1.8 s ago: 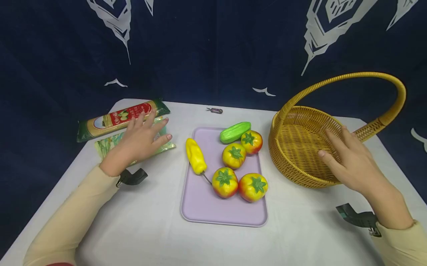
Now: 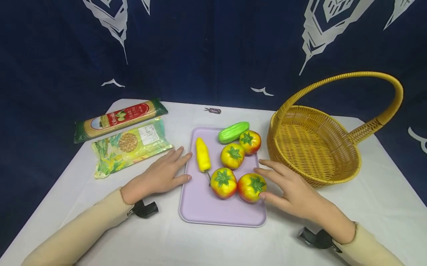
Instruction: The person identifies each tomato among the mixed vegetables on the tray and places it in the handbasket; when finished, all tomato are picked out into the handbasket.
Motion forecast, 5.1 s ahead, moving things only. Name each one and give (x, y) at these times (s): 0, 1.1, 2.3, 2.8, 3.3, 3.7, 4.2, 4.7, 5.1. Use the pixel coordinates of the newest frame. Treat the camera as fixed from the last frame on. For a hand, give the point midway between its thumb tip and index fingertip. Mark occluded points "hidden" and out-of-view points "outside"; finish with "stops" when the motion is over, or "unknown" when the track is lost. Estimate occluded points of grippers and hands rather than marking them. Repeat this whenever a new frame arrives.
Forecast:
yellow-red tomato: (252, 188) (251, 188) (272, 165) (296, 143) (299, 140) (294, 143) (290, 144) stops
right hand: (261, 184) (254, 191) (275, 168) (300, 145) (301, 139) (294, 141) (290, 142) stops

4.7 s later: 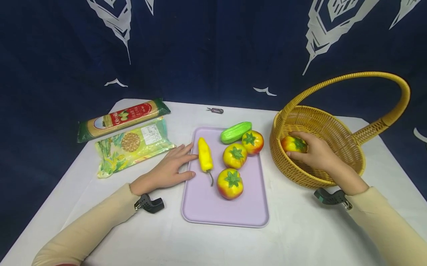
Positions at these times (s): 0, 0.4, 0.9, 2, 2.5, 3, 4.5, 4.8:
right hand: (293, 143) (294, 144) (295, 141) (298, 137) (288, 143) (261, 162) (238, 188) (236, 190)

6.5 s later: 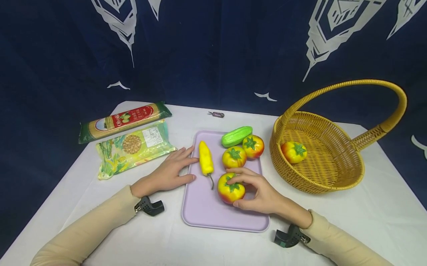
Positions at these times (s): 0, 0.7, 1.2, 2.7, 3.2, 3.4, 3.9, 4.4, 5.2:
yellow-red tomato: (231, 188) (231, 188) (232, 187) (309, 149) (319, 146) (322, 145) (321, 149) (316, 150) (313, 150)
right hand: (236, 195) (236, 195) (237, 194) (314, 153) (325, 147) (327, 146) (326, 148) (318, 149) (316, 149)

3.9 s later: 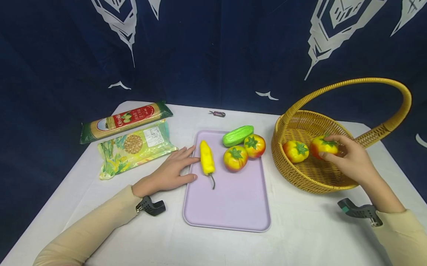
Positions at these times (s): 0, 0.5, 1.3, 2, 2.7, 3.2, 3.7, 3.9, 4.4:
yellow-red tomato: (324, 148) (318, 149) (315, 150) stops
right hand: (328, 147) (320, 148) (318, 148) (318, 146) (319, 145) (315, 140) (294, 148) (281, 151) (256, 156)

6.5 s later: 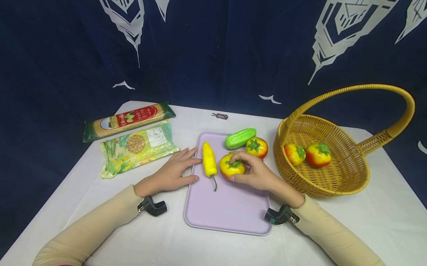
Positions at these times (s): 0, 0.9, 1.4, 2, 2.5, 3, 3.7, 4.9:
yellow-red tomato: (232, 166) (232, 166) (232, 166) (239, 164) (272, 161) (302, 160) (318, 163) (302, 162)
right hand: (236, 172) (236, 172) (236, 172) (245, 171) (277, 167) (309, 166) (324, 167) (307, 165)

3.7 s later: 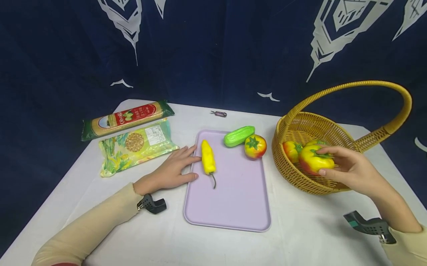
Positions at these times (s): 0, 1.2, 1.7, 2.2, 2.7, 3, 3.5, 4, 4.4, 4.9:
yellow-red tomato: (316, 160) (301, 159) stops
right hand: (323, 164) (306, 162) (302, 162) (303, 161) (305, 162) (305, 162) (307, 157) (306, 155) (307, 153) (309, 149)

